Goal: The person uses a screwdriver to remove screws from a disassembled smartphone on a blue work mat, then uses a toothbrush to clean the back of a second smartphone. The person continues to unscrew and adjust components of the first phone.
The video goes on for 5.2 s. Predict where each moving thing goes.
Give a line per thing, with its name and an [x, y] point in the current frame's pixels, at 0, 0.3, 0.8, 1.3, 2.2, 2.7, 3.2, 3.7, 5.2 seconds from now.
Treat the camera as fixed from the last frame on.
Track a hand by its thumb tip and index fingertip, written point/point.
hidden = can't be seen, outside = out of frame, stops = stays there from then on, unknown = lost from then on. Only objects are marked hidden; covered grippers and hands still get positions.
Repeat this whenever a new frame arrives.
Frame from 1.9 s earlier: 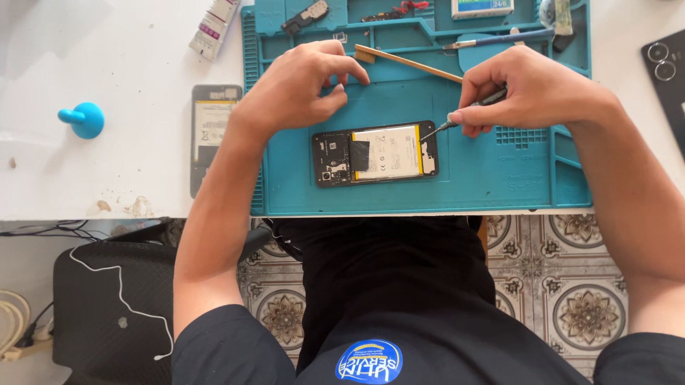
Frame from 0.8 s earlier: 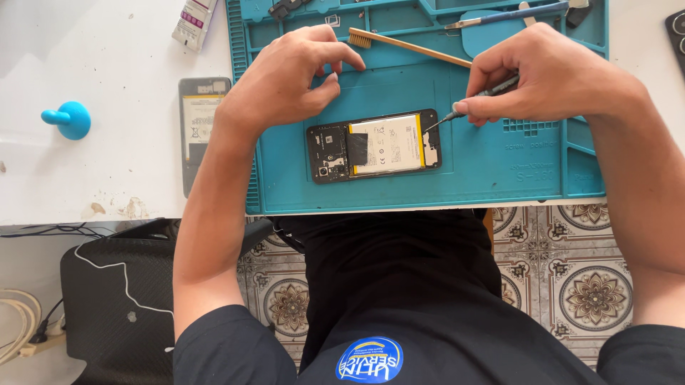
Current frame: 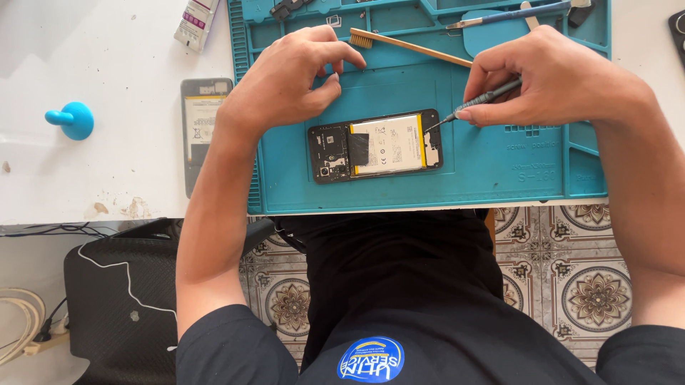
left hand: [332, 76]/[357, 66] [332, 77]/[356, 64] [338, 75]/[361, 62] [339, 77]/[358, 63] [337, 78]/[354, 64] [339, 75]/[358, 62] [339, 76]/[355, 60] [344, 74]/[359, 61] [405, 141]/[426, 134]
right hand: [469, 119]/[478, 104] [471, 122]/[471, 104] [477, 122]/[470, 105] [476, 122]/[470, 108] [469, 124]/[464, 110] [477, 123]/[470, 109] [479, 121]/[472, 108] [476, 122]/[471, 110] [478, 118]/[477, 100]

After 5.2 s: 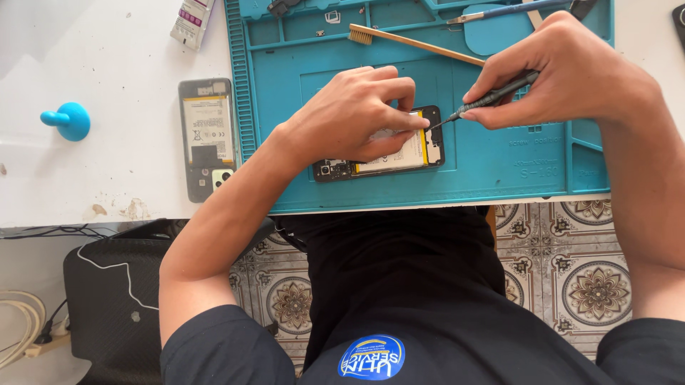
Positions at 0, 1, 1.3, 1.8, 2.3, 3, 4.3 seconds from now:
gray precision screwdriver: [493, 96] [490, 100] [490, 105] [453, 129] hidden hidden hidden
left hand: [406, 138]/[427, 131] [406, 135]/[426, 130] [404, 129]/[420, 123] [408, 114]/[418, 111] [399, 99]/[408, 93] [375, 65]/[390, 54] [368, 67]/[356, 59]
right hand: [479, 114]/[478, 96] [473, 118]/[474, 100] [476, 125]/[473, 105] [457, 141]/[476, 128] [449, 124]/[486, 116] [452, 123]/[457, 112] [455, 127]/[453, 114]

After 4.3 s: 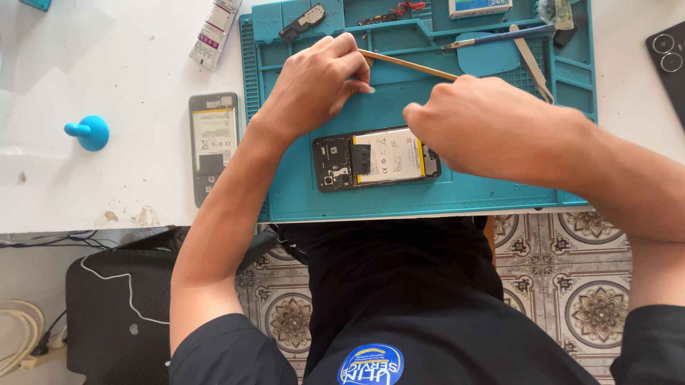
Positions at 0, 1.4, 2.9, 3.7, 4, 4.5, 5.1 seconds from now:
gray precision screwdriver: hidden hidden hidden [400, 78] [401, 77] [400, 77] [460, 142]
left hand: [369, 87]/[358, 79] [376, 79]/[356, 83] [376, 79]/[351, 91] [356, 56]/[356, 79] [354, 52]/[357, 76] [359, 54]/[360, 76] [356, 48]/[361, 63]
right hand: [450, 142]/[449, 130] [434, 150]/[470, 142] [456, 139]/[472, 139] [399, 100]/[446, 92] [400, 100]/[445, 91] [400, 99]/[443, 90] [467, 156]/[494, 139]

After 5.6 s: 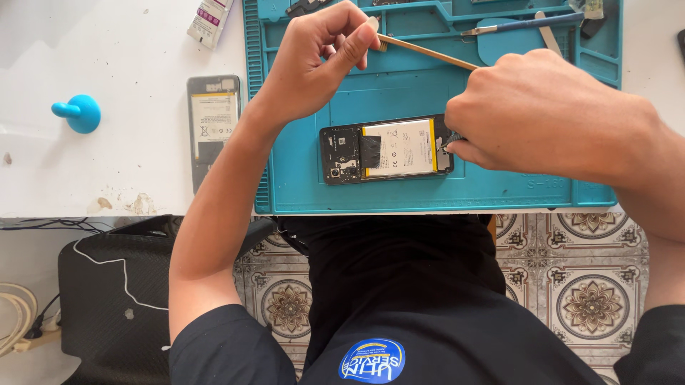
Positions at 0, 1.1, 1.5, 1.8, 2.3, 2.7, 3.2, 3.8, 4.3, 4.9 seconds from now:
left hand: [372, 34]/[371, 49] [376, 39]/[373, 47] [377, 38]/[373, 47] [377, 39]/[373, 48] [376, 42]/[373, 50] [378, 43]/[373, 50] stops
right hand: [466, 153]/[507, 131] [468, 159]/[494, 130] [482, 134]/[509, 125] [491, 127]/[511, 124] [495, 125]/[514, 125] [493, 124]/[512, 122] [497, 127]/[513, 127] [475, 139]/[519, 128] [459, 139]/[486, 123] [456, 134]/[495, 119]

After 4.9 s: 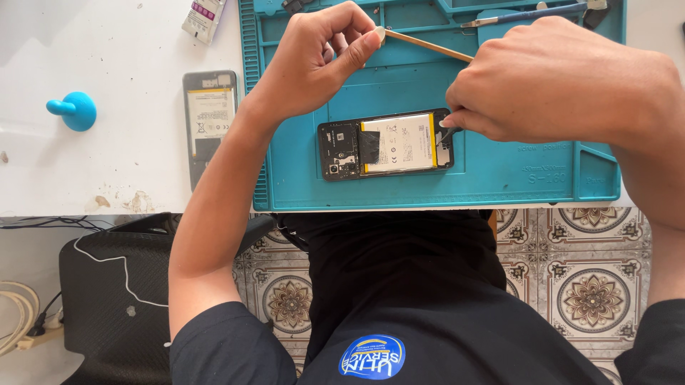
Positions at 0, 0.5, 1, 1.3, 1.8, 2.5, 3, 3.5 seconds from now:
gray precision screwdriver: [449, 133] [449, 134] [448, 135] [474, 113] [399, 130] [385, 139] [385, 142] [386, 133]
right hand: [456, 128]/[496, 113] [457, 131]/[505, 114] [461, 131]/[509, 116] [490, 123]/[498, 108] [407, 141]/[386, 117] [401, 146]/[379, 133] [401, 150]/[377, 137] [389, 146]/[380, 129]

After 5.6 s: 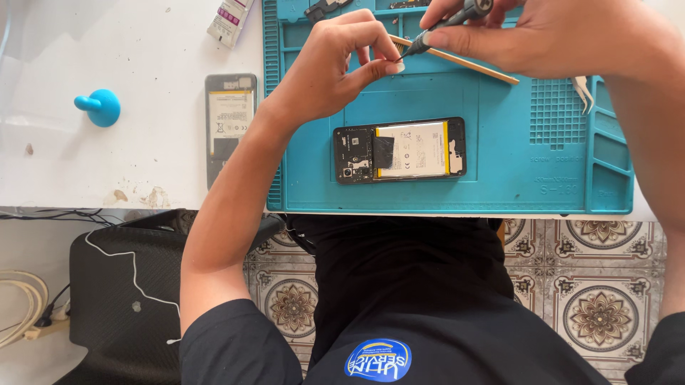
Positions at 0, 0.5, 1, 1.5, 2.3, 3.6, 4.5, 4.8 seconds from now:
gray precision screwdriver: [445, 25] [442, 29] [442, 27] [444, 27] [443, 30] [442, 37] [412, 32] [402, 38]
right hand: [432, 40]/[438, 23] [432, 44]/[434, 26] [433, 45]/[436, 25] [430, 43]/[432, 24] [433, 46]/[433, 29] [437, 54]/[430, 32] [402, 63]/[430, 0] [400, 66]/[412, 8]

